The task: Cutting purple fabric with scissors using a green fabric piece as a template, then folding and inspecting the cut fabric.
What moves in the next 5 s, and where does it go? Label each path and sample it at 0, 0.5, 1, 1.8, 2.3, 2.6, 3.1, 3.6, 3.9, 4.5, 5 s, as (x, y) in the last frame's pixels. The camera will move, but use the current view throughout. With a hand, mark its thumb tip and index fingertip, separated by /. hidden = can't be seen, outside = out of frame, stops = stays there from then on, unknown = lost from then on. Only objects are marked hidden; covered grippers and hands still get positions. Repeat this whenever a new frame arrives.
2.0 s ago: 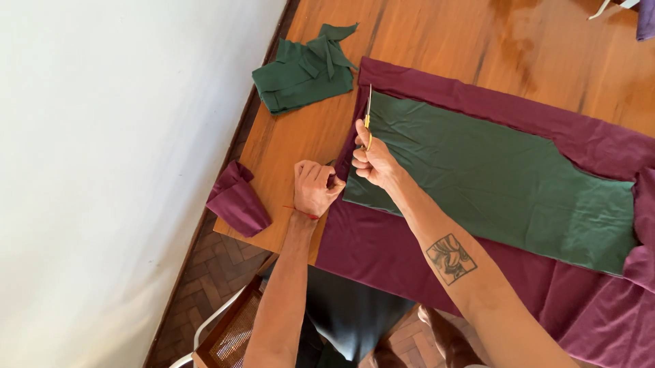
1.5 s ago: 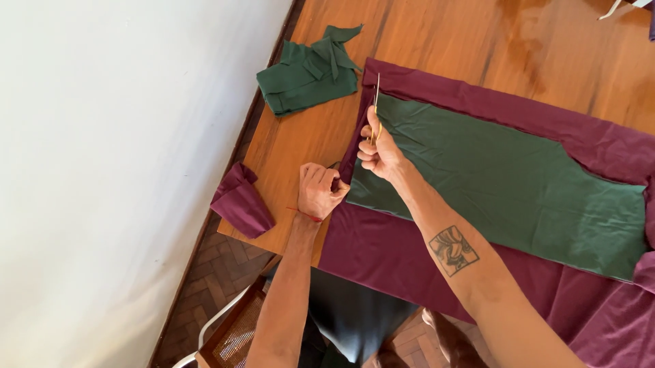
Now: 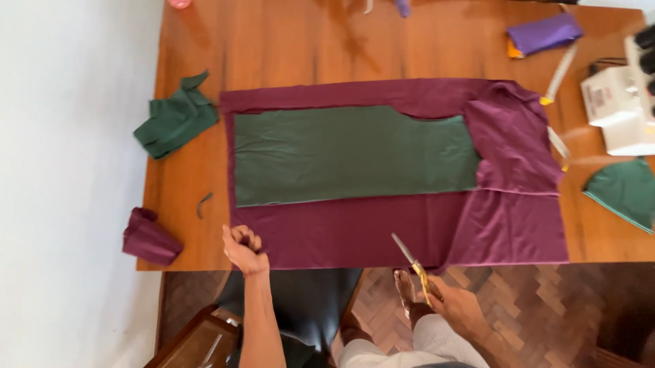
yellow-handled scissors: (418, 268) (569, 240) (574, 234) (580, 226) stops
small purple fabric scrap: (253, 245) (414, 280) (547, 313) outside outside outside hidden hidden hidden hidden hidden
left hand: (226, 227)/(239, 245) (380, 250)/(389, 273) (518, 274)/(524, 298) outside outside outside outside outside outside outside (486, 197)/(486, 175)
right hand: (427, 297)/(425, 280) (560, 250)/(566, 247) (568, 246)/(573, 240) outside outside outside outside outside outside outside (516, 183)/(515, 157)

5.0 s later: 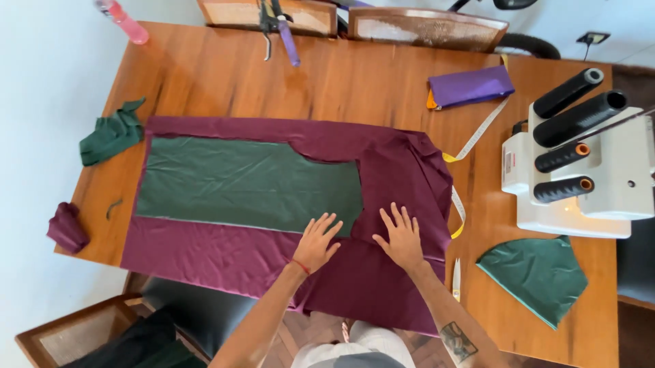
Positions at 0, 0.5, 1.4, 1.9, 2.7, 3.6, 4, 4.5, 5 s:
green fabric template piece: (249, 184) (249, 184) (246, 183) (243, 185) (209, 175) outside outside outside (170, 366)
left hand: (339, 244)/(342, 222) (346, 236)/(343, 230) (325, 223)/(325, 217) (318, 207)/(320, 207) (194, 183)/(197, 188) outside outside outside outside
right hand: (374, 236)/(380, 210) (390, 238)/(391, 210) (332, 213)/(333, 215) (340, 230)/(349, 230) (355, 217)/(363, 209) (54, 335)/(60, 246) outside outside outside

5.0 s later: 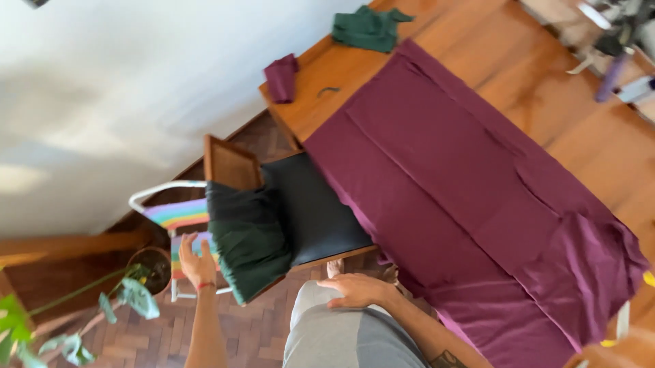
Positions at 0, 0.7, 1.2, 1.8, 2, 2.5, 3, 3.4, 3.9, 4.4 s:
cut purple fabric panel: (450, 164) (450, 164) (449, 159) (448, 160) (448, 158) (449, 154) (473, 154) (519, 190) outside outside
left hand: (204, 243)/(197, 232) (386, 170)/(382, 165) (384, 138)/(369, 143) (365, 118)/(348, 124) (357, 114)/(340, 120) (357, 105)/(350, 110) (375, 69)/(371, 72) (441, 39)/(435, 45) outside/(646, 180) outside
right hand: (325, 305)/(318, 282) (469, 264)/(469, 260) (506, 264)/(498, 272) (514, 261)/(512, 266) (514, 263)/(508, 267) (540, 257)/(539, 263) (611, 250)/(616, 258) outside outside outside

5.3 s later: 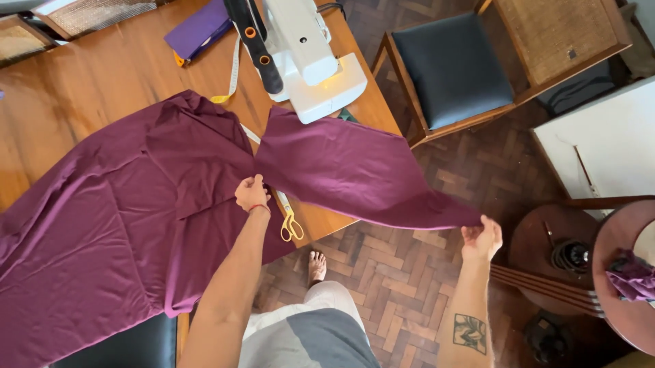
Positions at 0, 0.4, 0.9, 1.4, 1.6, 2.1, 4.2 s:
large purple fabric sheet: (128, 225) (128, 225) (128, 225) (128, 225) (128, 225) (112, 240) (83, 184)
cut purple fabric panel: (353, 172) (334, 162) stops
left hand: (261, 177)/(256, 178) (254, 183)/(249, 182) (197, 252)/(195, 249) (76, 314)/(77, 311) (13, 318)/(11, 316) outside outside
right hand: (482, 215)/(486, 220) (326, 185)/(331, 174) (261, 292)/(259, 276) (175, 287)/(174, 272) (154, 264)/(159, 253) (190, 199)/(195, 188) unknown

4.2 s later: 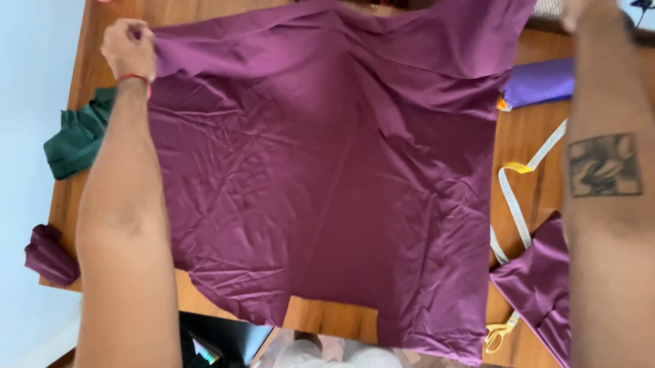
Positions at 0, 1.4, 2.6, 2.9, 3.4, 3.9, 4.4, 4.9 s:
large purple fabric sheet: (333, 174) (312, 200) (263, 247) (239, 275) (276, 260) (294, 218) (321, 143) (343, 133)
left hand: (144, 33)/(147, 26) (151, 275)/(128, 275) outside outside (27, 320)/(24, 326) (77, 269)/(76, 279) (104, 92)/(105, 91) (210, 170)/(195, 154)

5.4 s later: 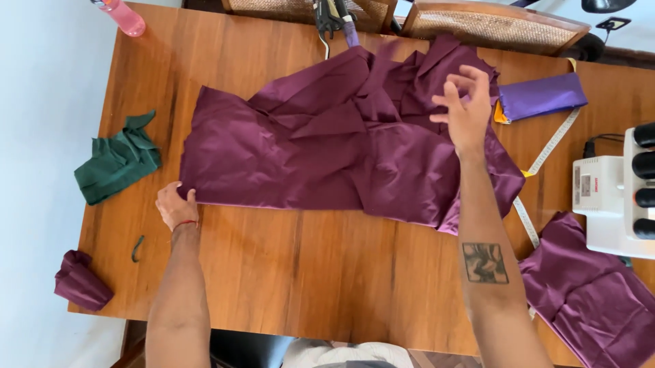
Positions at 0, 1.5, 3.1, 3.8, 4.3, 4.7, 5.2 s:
large purple fabric sheet: (353, 143) (348, 147) (359, 98) (347, 194) (348, 208) (346, 199) (305, 201)
left hand: (192, 190)/(180, 183) (178, 199)/(174, 206) outside (192, 246)/(188, 249) (190, 278)/(184, 279) (187, 282)/(185, 286) (184, 284)/(182, 289)
right hand: (443, 88)/(456, 76) (457, 212)/(453, 217) outside (462, 266)/(472, 265) (453, 268)/(472, 263) (264, 200)/(270, 187) (207, 180)/(212, 169)

